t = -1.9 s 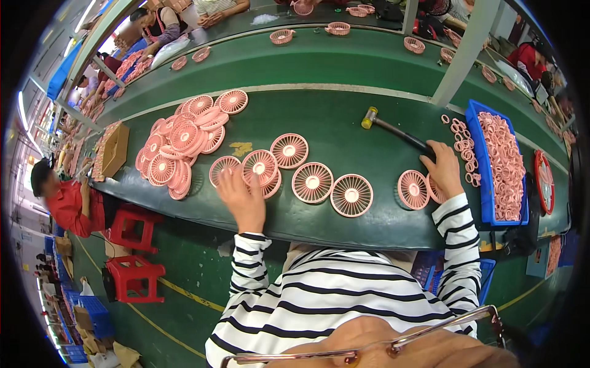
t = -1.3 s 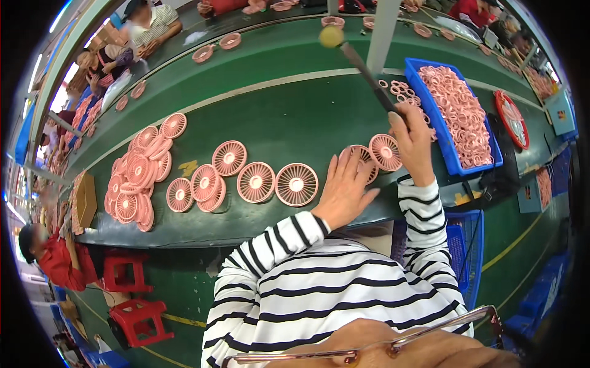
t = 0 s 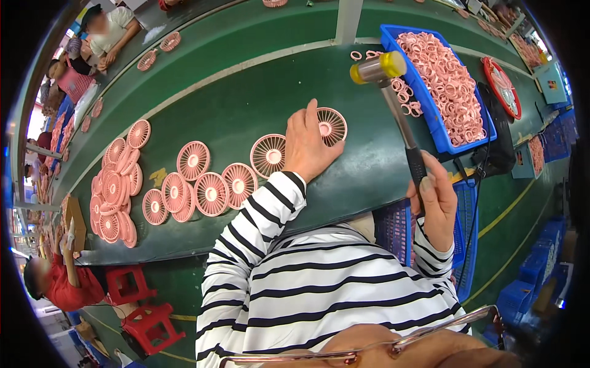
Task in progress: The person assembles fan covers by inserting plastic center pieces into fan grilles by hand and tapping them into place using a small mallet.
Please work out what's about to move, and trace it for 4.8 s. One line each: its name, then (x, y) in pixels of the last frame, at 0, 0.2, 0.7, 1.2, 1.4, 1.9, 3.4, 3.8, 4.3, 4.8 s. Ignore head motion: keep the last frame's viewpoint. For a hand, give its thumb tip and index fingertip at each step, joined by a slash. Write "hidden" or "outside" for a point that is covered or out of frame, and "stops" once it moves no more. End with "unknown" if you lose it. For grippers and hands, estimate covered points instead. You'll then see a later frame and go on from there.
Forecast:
small yellow-headed mallet: (398, 115) (400, 112) (385, 122) (361, 151) (344, 187) (362, 139) (336, 164) (297, 187) (305, 172) (288, 184)
pink round fan grille: (325, 128) (326, 127) (324, 128) (326, 127) (326, 127) (330, 122) (333, 118) stops
pink round fan grille: (272, 156) (272, 156) (272, 156) (272, 156) (274, 152) (288, 151) (242, 133) stops
pink round fan grille: (239, 186) (239, 186) (239, 186) (239, 186) (239, 186) (239, 186) (253, 183) (260, 178) (263, 142) (246, 124)
pink round fan grille: (211, 194) (211, 194) (211, 194) (211, 194) (211, 194) (211, 194) (211, 194) (211, 194) (222, 199) (222, 201)
left hand: (339, 143)/(312, 100) (340, 141)/(316, 97) (340, 143)/(306, 95) (313, 159)/(284, 105) (286, 171)/(260, 122) (301, 171)/(273, 119) (286, 196)/(249, 149) (286, 195)/(235, 148) (264, 214)/(240, 186) (263, 203)/(218, 176)
right hand: (422, 181)/(420, 153) (427, 178)/(424, 149) (411, 180)/(405, 155) (398, 188)/(388, 167) (387, 207)/(375, 189) (398, 172)/(391, 152) (369, 197)/(353, 179) (347, 199)/(328, 183) (350, 189)/(338, 174) (338, 201)/(316, 183)

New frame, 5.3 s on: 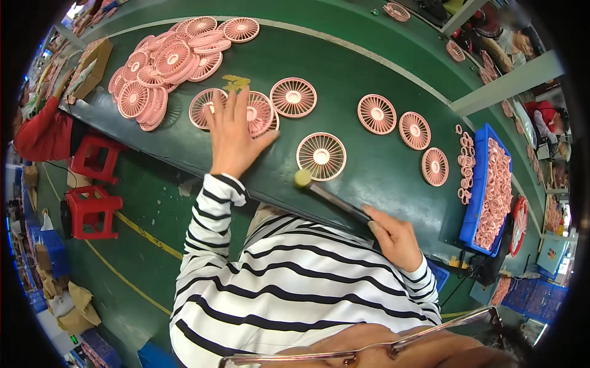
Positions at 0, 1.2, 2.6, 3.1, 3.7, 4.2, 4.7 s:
small yellow-headed mallet: (336, 201) (356, 173) (341, 168) (346, 148) (347, 153) (342, 145) (302, 152)
pink round fan grille: (251, 113) (324, 147) (387, 97) stops
pink round fan grille: (293, 98) (293, 98) (296, 97) (303, 128) (316, 126) (336, 100) (336, 100)
pink round fan grille: (208, 109) (208, 109) (208, 109) (208, 109) (208, 109) (266, 140) (271, 139)
left hand: (274, 130)/(248, 90) (296, 152)/(272, 109) (300, 114)/(284, 69) (309, 148)/(296, 91) (254, 119)/(232, 92) (283, 157)/(267, 116) (281, 160)/(261, 114)
right hand: (374, 222)/(368, 204) (383, 211)/(379, 192) (376, 198)/(373, 180) (380, 184)/(378, 163) (374, 185)/(370, 169) (370, 186)/(365, 163) (342, 182)/(342, 162)

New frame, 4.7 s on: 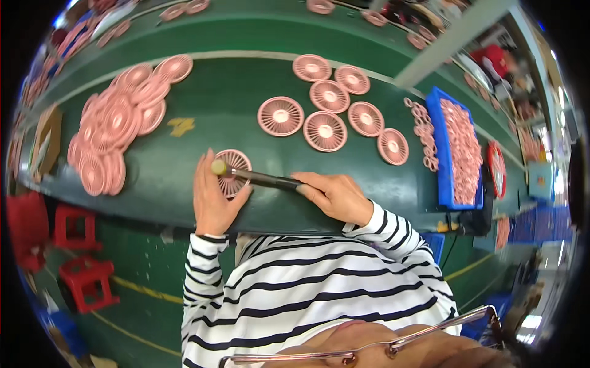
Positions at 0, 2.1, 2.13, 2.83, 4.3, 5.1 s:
small yellow-headed mallet: (261, 178) (358, 140) stops
pink round fan grille: hidden (254, 163) (254, 162) (267, 171) (331, 182) (334, 169)
left hand: (245, 188)/(213, 151) (262, 143)/(260, 120) (262, 143)/(259, 119) (249, 161)/(249, 163) (325, 191)/(327, 169) (260, 145)/(239, 122)
right hand: (307, 193)/(302, 174) (383, 133)/(386, 131) (388, 125)/(391, 123) (380, 144)/(384, 137) (402, 134)/(405, 129) (394, 134)/(399, 137)

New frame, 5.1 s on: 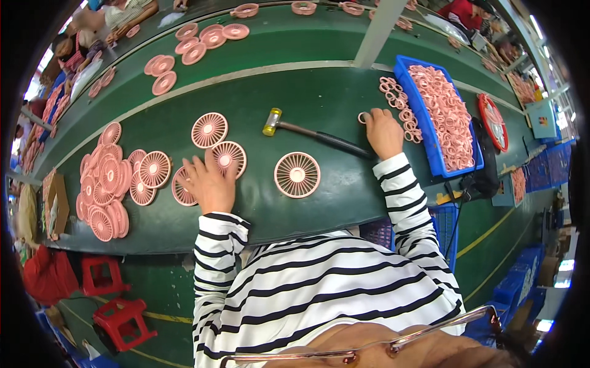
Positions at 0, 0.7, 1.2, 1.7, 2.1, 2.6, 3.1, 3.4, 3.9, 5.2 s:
pink round fan grille: (227, 160) (272, 172) (274, 175) (278, 175) (279, 183) (254, 172) (263, 175) stops
pink round fan grille: (187, 186) (187, 186) (187, 186) (187, 186) (187, 186) (187, 186) (187, 186) (184, 183) (272, 173) (233, 169)
small pink plastic ring: (363, 118) (291, 173) (279, 174) (282, 174) hidden hidden hidden hidden hidden hidden
small pink plastic ring: hidden hidden hidden hidden hidden hidden hidden (368, 135) (277, 174) hidden
left hand: (235, 164)/(210, 149) (250, 167)/(258, 167) (261, 172)/(264, 162) (262, 170)/(269, 162) (265, 181)/(268, 166) (258, 182)/(255, 162) (219, 183)/(189, 161) (190, 181)/(183, 171) (252, 169)/(260, 157) (241, 182)/(231, 158)
right hand: (365, 116)/(373, 118) (293, 182)/(297, 174) (281, 181)/(286, 174) (284, 184)/(288, 179) (279, 195)/(278, 181) (381, 134)/(391, 125) (397, 132)/(404, 136) (369, 144)/(371, 140) (284, 183)/(286, 177) (401, 110)/(408, 115)

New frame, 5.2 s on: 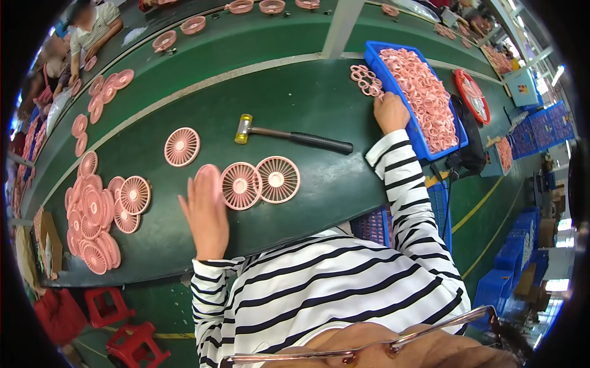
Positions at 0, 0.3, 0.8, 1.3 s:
pink round fan grille: (182, 147) (185, 146) (176, 165) (248, 167)
small pink plastic ring: hidden (384, 96) (359, 93) (279, 167)
left hand: (221, 196)/(207, 173) (219, 160)/(201, 137) (182, 149)/(160, 152) (214, 164)/(228, 165)
right hand: (376, 96)/(383, 100) (379, 97)/(384, 99) (357, 103)/(360, 100) (284, 177)/(286, 170)

